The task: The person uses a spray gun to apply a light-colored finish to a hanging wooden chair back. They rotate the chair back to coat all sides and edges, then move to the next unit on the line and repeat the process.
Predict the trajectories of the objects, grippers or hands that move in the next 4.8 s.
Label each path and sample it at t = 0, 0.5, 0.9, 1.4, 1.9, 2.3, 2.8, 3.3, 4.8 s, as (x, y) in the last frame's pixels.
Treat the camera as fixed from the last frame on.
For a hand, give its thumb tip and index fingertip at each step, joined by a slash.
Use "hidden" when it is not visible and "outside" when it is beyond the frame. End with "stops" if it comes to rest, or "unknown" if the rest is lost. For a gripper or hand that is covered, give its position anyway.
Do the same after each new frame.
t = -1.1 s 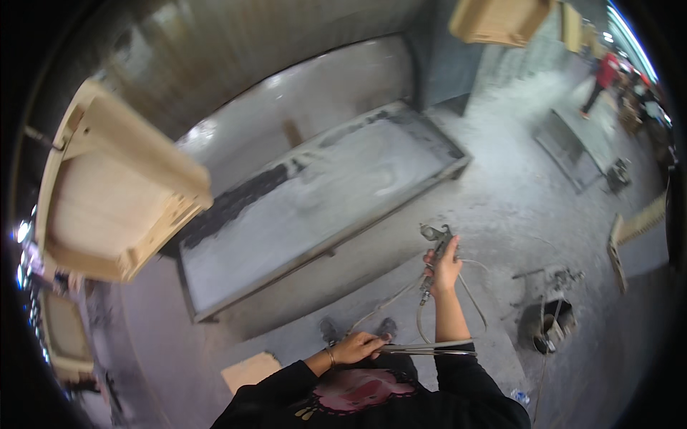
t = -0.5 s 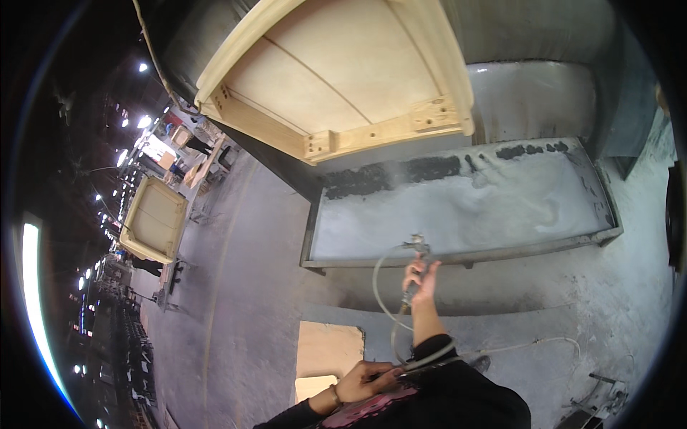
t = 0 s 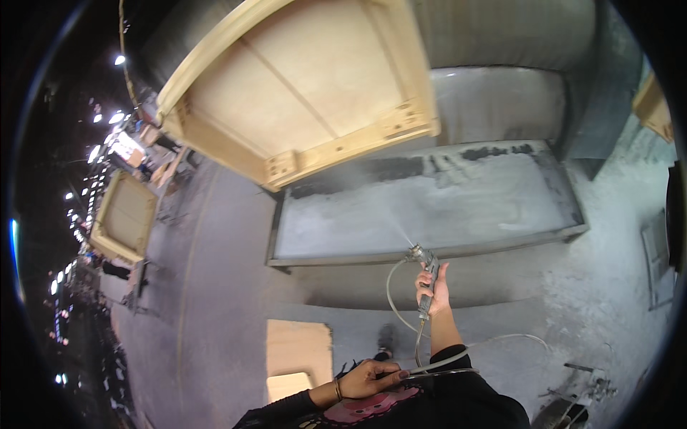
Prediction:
metal spray gun: (426, 268) (593, 174) hidden hidden hidden hidden (31, 226) (97, 218) (284, 215)
pair of spray gun hoses: (438, 367) (608, 354) hidden hidden hidden hidden hidden hidden hidden
left hand: (402, 375)/(402, 381) (552, 371)/(552, 367) outside/(577, 421) outside outside outside outside (201, 411)/(208, 412) outside
right hand: (450, 263)/(425, 264) (616, 152)/(590, 166) unknown

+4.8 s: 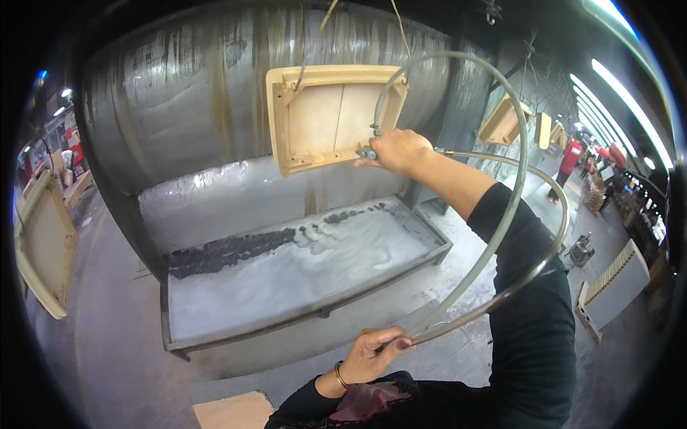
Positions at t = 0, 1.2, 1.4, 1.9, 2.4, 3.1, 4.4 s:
metal spray gun: (371, 150) (448, 224) (489, 181) (447, 138) (413, 163) (409, 167) (317, 238)
pair of spray gun hoses: (510, 241) (458, 336) (512, 324) (505, 283) (490, 285) (492, 279) (417, 307)
left hand: (407, 343)/(410, 344) (423, 346)/(427, 343) (429, 345)/(434, 342) (400, 339)/(406, 337) (388, 340)/(394, 339) (389, 339)/(396, 336) (346, 347)/(353, 348)
right hand: (359, 168)/(385, 152) (470, 221)/(446, 218) (498, 176)/(478, 186) (438, 125)/(436, 148) (410, 152)/(410, 172) (399, 161)/(415, 169) (314, 234)/(327, 255)

